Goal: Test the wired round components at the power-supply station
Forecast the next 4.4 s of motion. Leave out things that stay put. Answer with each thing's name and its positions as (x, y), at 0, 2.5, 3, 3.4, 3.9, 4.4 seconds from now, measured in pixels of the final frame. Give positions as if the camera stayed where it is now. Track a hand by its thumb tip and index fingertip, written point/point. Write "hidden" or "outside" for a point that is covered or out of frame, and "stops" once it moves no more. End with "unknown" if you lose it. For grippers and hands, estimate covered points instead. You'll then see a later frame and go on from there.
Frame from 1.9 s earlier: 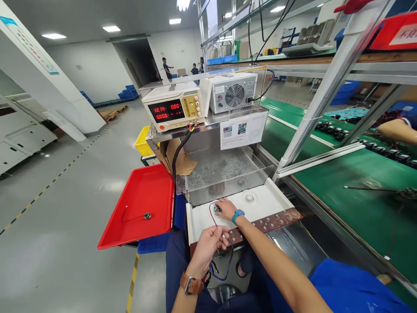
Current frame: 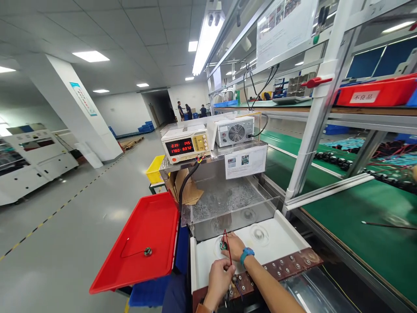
round component with red-black wire: hidden hidden hidden hidden (253, 285) (222, 245)
right hand: (224, 252)/(223, 243) outside unknown

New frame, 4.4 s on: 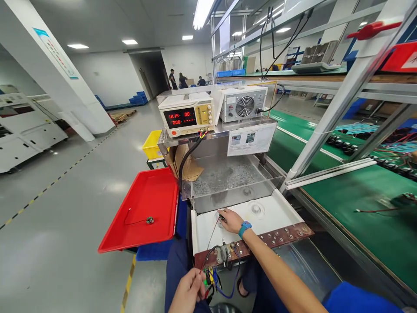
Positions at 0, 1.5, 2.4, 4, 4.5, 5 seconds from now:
round component with red-black wire: (222, 217) (229, 215) (227, 216) outside hidden hidden
left hand: (204, 270)/(206, 281) (237, 229)/(234, 233) (235, 232)/(231, 237) (231, 220)/(227, 224) (232, 223)/(229, 225) unknown
right hand: (223, 220)/(217, 212) (222, 220)/(223, 216) (222, 220)/(223, 215) outside outside outside

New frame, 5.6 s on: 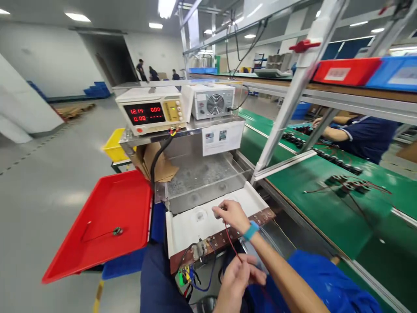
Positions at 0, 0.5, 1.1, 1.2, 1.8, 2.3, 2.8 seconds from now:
round component with red-black wire: (218, 212) (196, 213) (199, 213) stops
left hand: (244, 261)/(256, 262) (197, 256)/(206, 260) (211, 252)/(214, 260) (211, 249)/(213, 255) (207, 226)/(205, 234) (208, 230)/(206, 237) (208, 230)/(207, 236)
right hand: (214, 207)/(218, 214) (194, 206)/(200, 211) (197, 219)/(198, 213) stops

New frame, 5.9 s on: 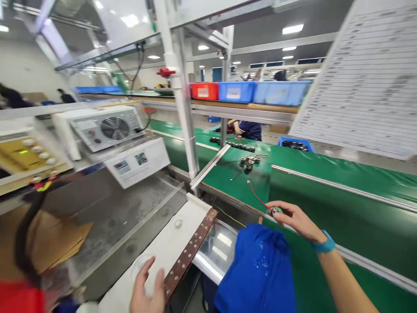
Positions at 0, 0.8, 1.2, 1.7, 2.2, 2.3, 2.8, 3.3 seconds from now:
round component with red-black wire: (276, 211) (144, 267) (129, 275) (128, 276) (132, 275) (134, 274) (138, 272) (138, 273)
left hand: (161, 268)/(153, 255) outside outside outside (134, 306)/(140, 307) (138, 297)/(143, 297) (149, 289)/(154, 287) (151, 289)/(155, 288)
right hand: (272, 215)/(265, 208) (141, 278)/(144, 266) (129, 284)/(139, 269) (131, 286)/(140, 269) (136, 282)/(138, 271) stops

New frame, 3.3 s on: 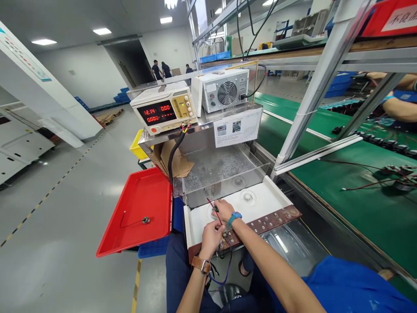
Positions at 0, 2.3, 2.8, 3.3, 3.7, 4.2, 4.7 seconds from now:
left hand: (223, 226)/(226, 227) (222, 222)/(223, 221) (218, 234)/(222, 229) unknown
right hand: (213, 213)/(215, 207) (305, 186)/(301, 181) (201, 222)/(203, 232) (211, 232)/(211, 224) (218, 255)/(216, 220) outside/(223, 275) outside

